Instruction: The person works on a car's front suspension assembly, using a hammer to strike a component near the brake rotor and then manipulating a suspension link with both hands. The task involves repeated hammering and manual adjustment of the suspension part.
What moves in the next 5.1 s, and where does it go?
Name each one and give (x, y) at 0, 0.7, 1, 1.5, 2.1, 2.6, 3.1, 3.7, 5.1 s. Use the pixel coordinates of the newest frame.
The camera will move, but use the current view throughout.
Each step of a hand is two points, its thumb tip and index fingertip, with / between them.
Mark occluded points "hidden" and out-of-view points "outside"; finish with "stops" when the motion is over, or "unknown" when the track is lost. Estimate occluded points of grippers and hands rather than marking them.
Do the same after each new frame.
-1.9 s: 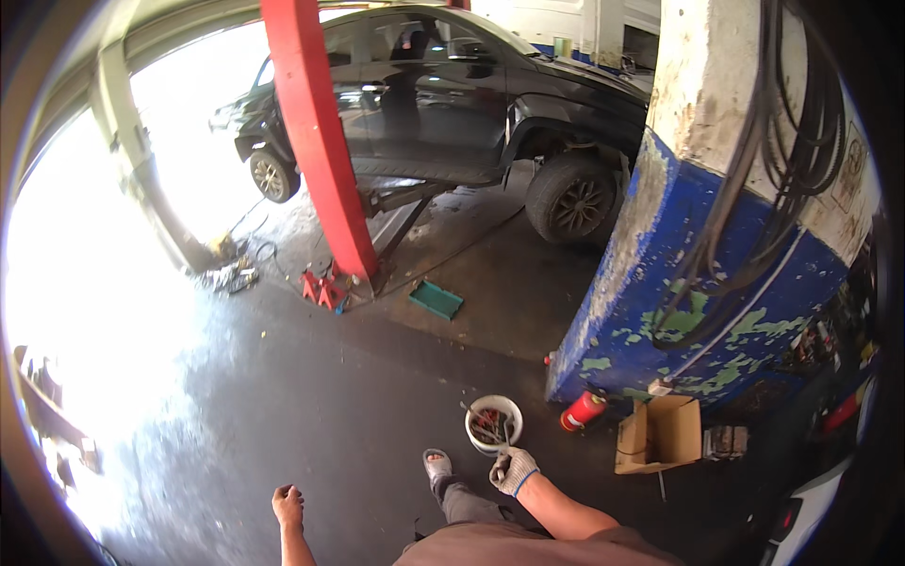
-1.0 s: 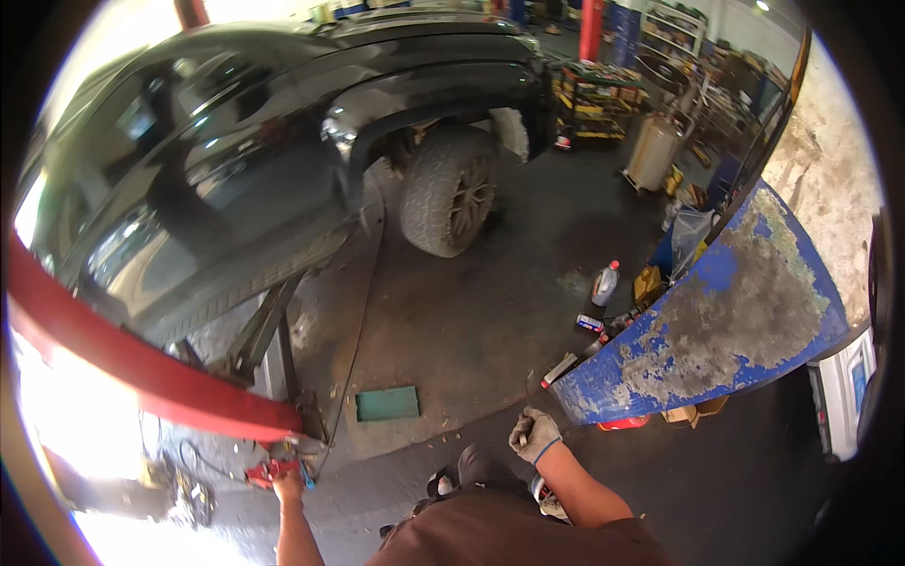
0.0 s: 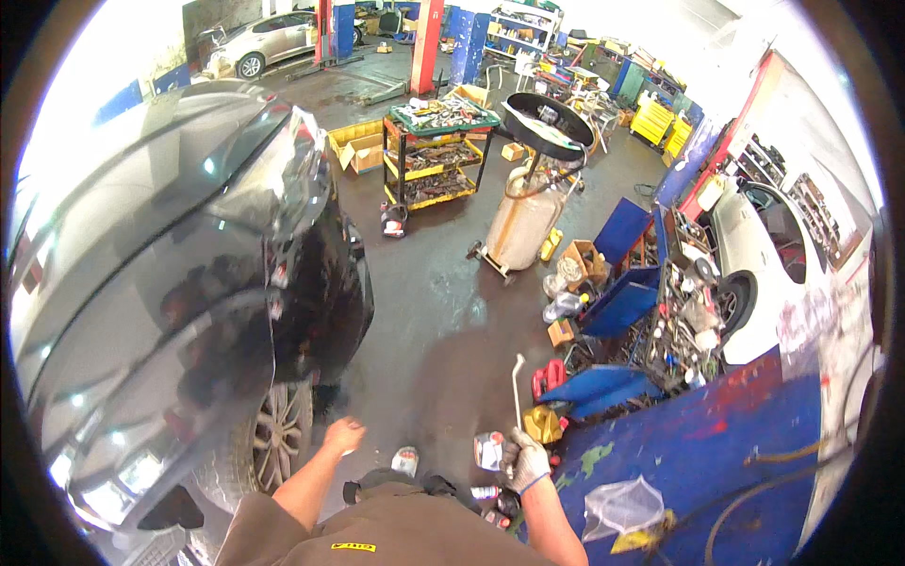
long offset ring wrench: (516, 400) (469, 188) (423, 140) (360, 105) (288, 104) (251, 122) (182, 137) (149, 192) (114, 220)
left hand: (362, 432)/(358, 428) (413, 249)/(407, 254) (402, 199)/(399, 204) (344, 154)/(342, 160) (283, 143)/(282, 148) (233, 144)/(233, 150) (197, 114)/(194, 118) (172, 107)/(166, 111) (125, 207)/(124, 215)
right hand: (515, 430)/(515, 440) (476, 204)/(480, 209) (432, 154)/(436, 158) (369, 110)/(370, 113) (299, 103)/(301, 106) (263, 115)/(266, 116) (192, 133)/(194, 134) (151, 193)/(153, 190) (123, 207)/(124, 215)

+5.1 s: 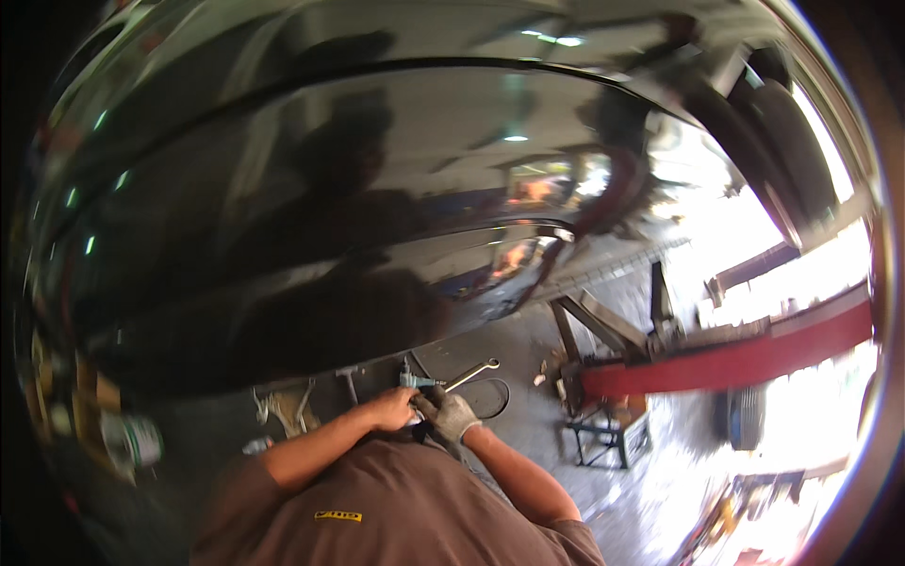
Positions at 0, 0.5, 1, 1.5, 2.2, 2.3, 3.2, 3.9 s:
long offset ring wrench: (455, 382) (379, 426) (286, 378) (283, 336) (278, 319) (276, 318) (274, 325) (275, 314)
left hand: (417, 412)/(421, 397) (360, 457)/(358, 443) (277, 395)/(264, 407) (258, 345)/(259, 348) (245, 319)/(249, 315) (245, 316)/(248, 310) (213, 331)/(223, 315) (216, 307)/(226, 297)
right hand: (419, 409)/(422, 397) (404, 399)/(405, 388) (306, 364)/(304, 352) (303, 337)/(308, 325) (302, 322)/(306, 319) (299, 322)/(302, 320) (222, 330)/(229, 313) (219, 325)/(229, 315)

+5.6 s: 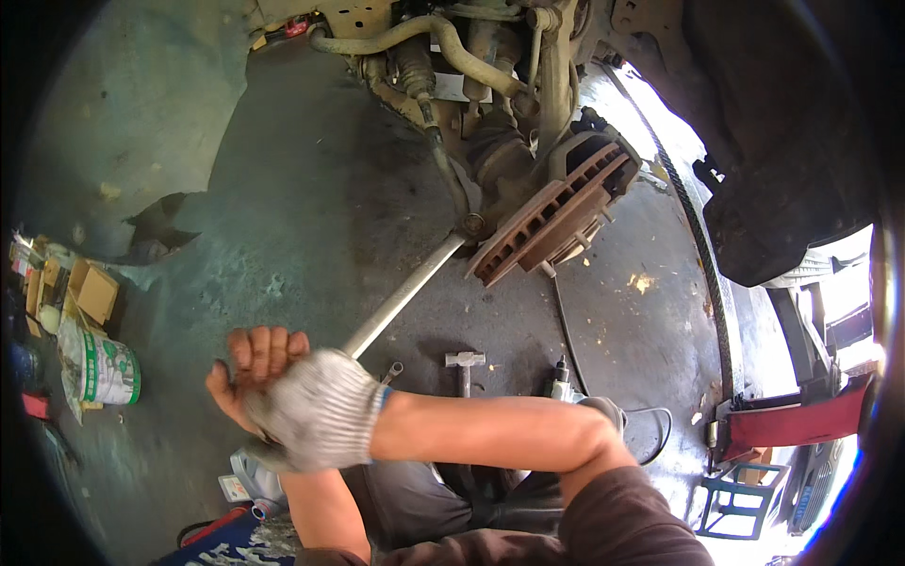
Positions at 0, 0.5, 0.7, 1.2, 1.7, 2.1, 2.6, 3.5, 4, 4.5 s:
long offset ring wrench: (385, 314) (588, 523) (486, 480) (522, 404) (529, 411) (539, 399) (533, 392) (531, 393) (530, 389) (535, 378)
left hand: (210, 354)/(242, 352) (380, 282)/(391, 276) (399, 248)/(403, 237) (473, 232)/(477, 211) (466, 237)/(463, 207) (470, 223)/(451, 217) (475, 230)/(451, 224) (477, 234)/(463, 220) stops
right hand: (264, 420)/(279, 392) (410, 517)/(409, 484) (341, 500)/(354, 468) (493, 512)/(496, 503) (462, 483)/(465, 475) (455, 459)/(463, 449) (468, 457)/(473, 448) (472, 443)/(474, 434) (481, 436)/(484, 429) (489, 428)/(492, 420)

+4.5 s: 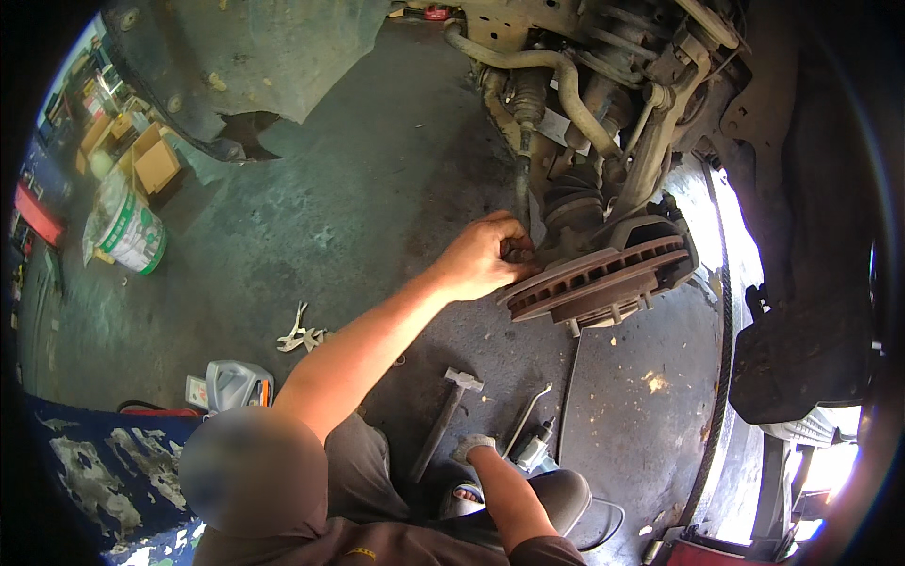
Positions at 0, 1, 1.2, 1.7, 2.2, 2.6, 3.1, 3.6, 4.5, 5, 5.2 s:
long-handled steel hammer: (441, 423) (441, 423) (441, 423) (441, 423) (441, 423) (441, 423) (441, 423) (441, 423) (452, 429) (485, 434) (452, 385)
left hand: (529, 269)/(525, 251) (528, 269)/(536, 253) (539, 270)/(528, 252) (537, 273)/(532, 253) (531, 274)/(540, 248) (535, 274)/(529, 249) (530, 277)/(534, 251) (527, 271)/(539, 251) (528, 270)/(511, 244) (436, 385)/(418, 376) (404, 386)/(391, 387)
right hand: (455, 452)/(461, 446) (435, 448)/(447, 445) (435, 450)/(446, 446) (437, 453)/(447, 450) (431, 453)/(441, 449) (433, 453)/(444, 450) (433, 451)/(441, 447) (432, 451)/(442, 449) (436, 436)/(458, 437) (469, 436)/(468, 435) (450, 422)/(472, 413)

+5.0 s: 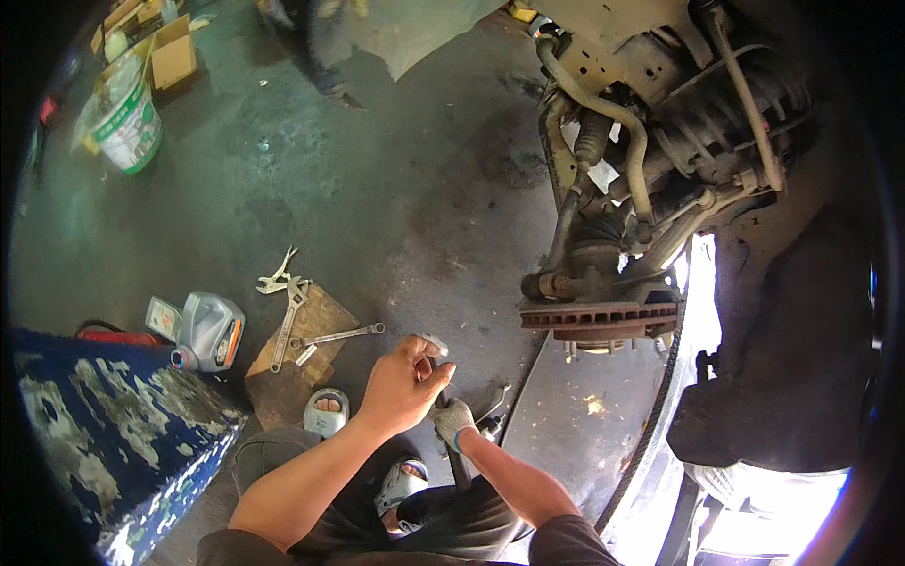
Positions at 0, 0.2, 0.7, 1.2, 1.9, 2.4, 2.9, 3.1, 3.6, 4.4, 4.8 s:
long-handled steel hammer: (448, 417) (446, 369) (485, 362) (504, 365) (411, 373) (439, 366) (463, 387) (348, 380) (448, 373) (286, 430) (442, 375)
left hand: (450, 371)/(431, 359) (425, 367)/(406, 364) (470, 411)/(493, 396) (494, 404)/(499, 394) (414, 439)/(474, 411) (437, 427)/(489, 401) (462, 425)/(502, 406) (371, 467)/(442, 414) (455, 453)/(489, 415) (452, 507)/(469, 449) (440, 426)/(474, 401)
right hand: (431, 416)/(430, 415) (435, 403)/(455, 398) (456, 388)/(491, 374) (477, 384)/(505, 377) (404, 415)/(444, 389) (434, 410)/(465, 377) (458, 420)/(476, 394) (368, 423)/(388, 386) (440, 415)/(471, 392) (341, 464)/(340, 416) (441, 412)/(459, 393)

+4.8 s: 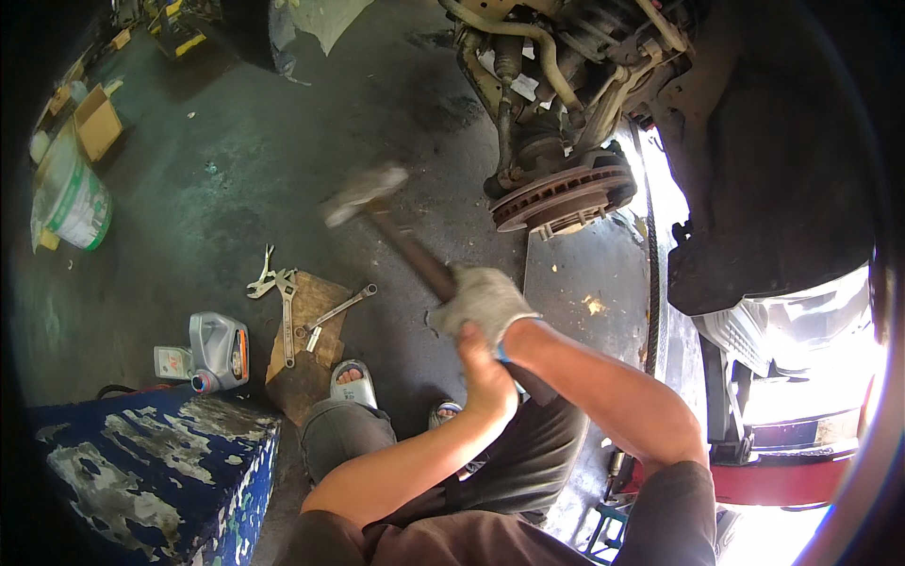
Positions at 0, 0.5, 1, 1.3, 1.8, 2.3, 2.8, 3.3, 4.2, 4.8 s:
long-handled steel hammer: (443, 283) (467, 292) (501, 200) (494, 208) (554, 205) (596, 212) (540, 210) (540, 258) (520, 144) (516, 108)
left hand: (457, 325)/(479, 304) (484, 321)/(495, 317) (511, 335)/(451, 265) (484, 279)/(458, 265) (502, 305)/(477, 269) (520, 336)/(502, 285) (506, 336)/(479, 293) (583, 387)/(574, 325) outside (557, 549)/(554, 545)
right hand: (453, 315)/(462, 296) (470, 328)/(483, 312) (463, 247)/(470, 246) (487, 195)/(488, 207) (511, 207)/(511, 213) (560, 225)/(560, 224) (512, 231)/(511, 238) (537, 294)/(542, 276) (582, 134)/(534, 143) (542, 86)/(510, 132)

